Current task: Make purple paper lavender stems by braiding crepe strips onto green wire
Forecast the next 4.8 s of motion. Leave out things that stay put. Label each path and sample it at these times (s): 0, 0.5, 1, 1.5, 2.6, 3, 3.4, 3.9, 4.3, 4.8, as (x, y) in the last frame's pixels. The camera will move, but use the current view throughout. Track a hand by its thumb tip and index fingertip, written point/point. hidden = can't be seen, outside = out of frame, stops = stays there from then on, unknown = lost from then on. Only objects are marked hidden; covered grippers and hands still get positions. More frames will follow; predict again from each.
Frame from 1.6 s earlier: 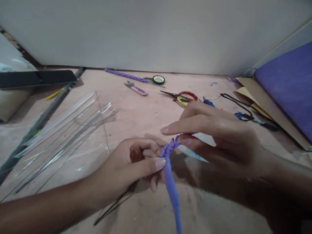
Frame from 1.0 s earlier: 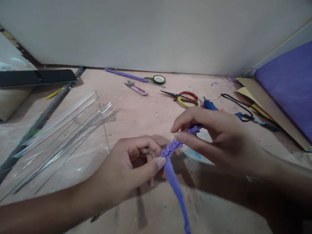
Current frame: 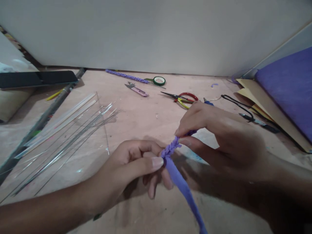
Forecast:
purple crepe lavender stem on green wire with loose strip: (168, 150) (169, 154) (167, 154) (163, 144) (180, 201) (175, 177) (163, 148) (164, 152) (164, 152) (164, 149)
left hand: (174, 160)/(172, 173) (177, 159)/(165, 176) (178, 168)/(166, 176) (165, 152)/(154, 169) (172, 212)/(157, 211) (174, 184)/(157, 196) (164, 152)/(156, 166) (164, 165)/(158, 172) (166, 165)/(152, 177) (164, 151)/(156, 177)
right hand: (180, 140)/(179, 141) (177, 144)/(181, 148) (174, 142)/(183, 145) (170, 141)/(175, 140) unknown

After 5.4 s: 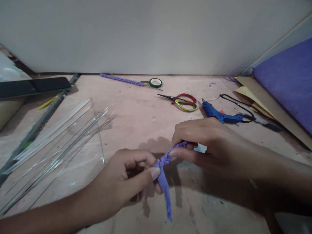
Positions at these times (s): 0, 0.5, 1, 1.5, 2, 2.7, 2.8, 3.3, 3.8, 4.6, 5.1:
purple crepe lavender stem on green wire with loose strip: (163, 161) (162, 161) (159, 146) (146, 142) (149, 142) (141, 145) (148, 153) (131, 133) (132, 148) (142, 164) (141, 154)
left hand: (164, 170)/(157, 186) (161, 166)/(159, 192) (164, 162)/(159, 176) (161, 153)/(154, 161) (161, 155)/(158, 168) (146, 135)/(143, 144) (153, 147)/(151, 152) (135, 127)/(126, 143) (134, 131)/(110, 162) (148, 153)/(124, 182) (148, 134)/(146, 161)
right hand: (170, 152)/(176, 156) (173, 152)/(173, 154) (183, 135)/(179, 129) (162, 157)/(165, 165) (160, 178)/(163, 191) (168, 151)/(175, 163) (170, 152)/(158, 147) (172, 194)/(150, 136) (201, 196)/(164, 170) (164, 149)/(161, 138) outside/(154, 227)

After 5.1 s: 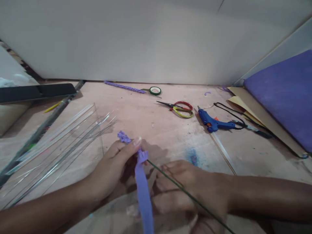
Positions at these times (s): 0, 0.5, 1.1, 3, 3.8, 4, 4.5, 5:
purple crepe lavender stem on green wire with loose strip: (141, 156) (133, 159) (152, 157) (162, 141) (160, 147) stops
left hand: (148, 138)/(145, 163) (146, 137)/(144, 162) (159, 163)/(158, 165) (144, 176)/(155, 180) (145, 153)/(142, 159) (154, 159)/(151, 165) (147, 151)/(166, 145) (150, 172)/(166, 158)

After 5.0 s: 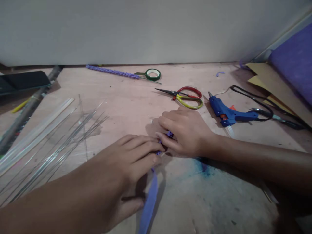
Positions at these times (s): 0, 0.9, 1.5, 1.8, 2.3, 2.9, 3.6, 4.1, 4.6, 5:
purple crepe lavender stem on green wire with loose strip: (159, 150) (163, 154) (162, 144) stops
blue hot glue gun: (227, 114) (227, 114) (227, 114) (226, 117) (225, 115) (228, 115) (229, 119) (230, 122) (241, 155) (205, 157)
left hand: (149, 186)/(169, 167) (165, 162)/(162, 158) (167, 209)/(167, 161) (153, 190)/(165, 167) (151, 189)/(163, 172) (149, 187)/(163, 172) (145, 179)/(163, 173) (142, 186)/(164, 170) (142, 212)/(166, 175) (148, 201)/(170, 175)
right hand: (158, 133)/(162, 132) (158, 133)/(162, 132) (163, 121)/(168, 124) (192, 95)/(183, 88) (223, 92)/(217, 89) (237, 125)/(230, 113) unknown

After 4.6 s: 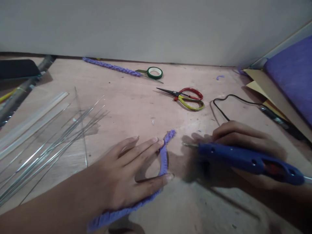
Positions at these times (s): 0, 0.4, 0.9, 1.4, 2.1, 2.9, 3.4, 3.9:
blue hot glue gun: (249, 161) (211, 161) (210, 160) (209, 159) (211, 160) (211, 161) (212, 165) (213, 167)
left hand: (141, 217)/(167, 178) (148, 205)/(172, 178) (150, 185)/(173, 176) (148, 190)/(172, 178) (150, 191)/(173, 177) (151, 194)/(173, 178) (150, 192)/(171, 176) (147, 191)/(170, 177)
right hand: (227, 159)/(218, 150) (205, 163)/(200, 153) (203, 160)/(199, 153) (203, 161)/(202, 154) (204, 160)/(202, 154) (206, 159)/(204, 156) (205, 157)/(204, 158) (218, 177)/(207, 160)

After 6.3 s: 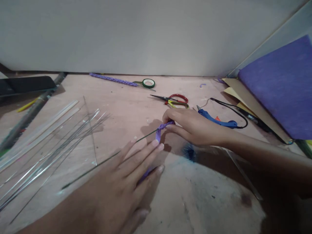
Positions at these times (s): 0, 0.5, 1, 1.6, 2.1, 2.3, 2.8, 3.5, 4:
purple crepe lavender stem on green wire with loose strip: (160, 129) (165, 127) (160, 143) (158, 148) (156, 152) (157, 153) (159, 158) stops
right hand: (165, 127)/(164, 126) (175, 126)/(176, 128) (174, 140)/(176, 141) (161, 145)/(179, 154) (160, 153)/(166, 155) (162, 154)/(167, 156) (163, 154)/(173, 163) (162, 158)/(169, 159) (164, 161)/(166, 162)

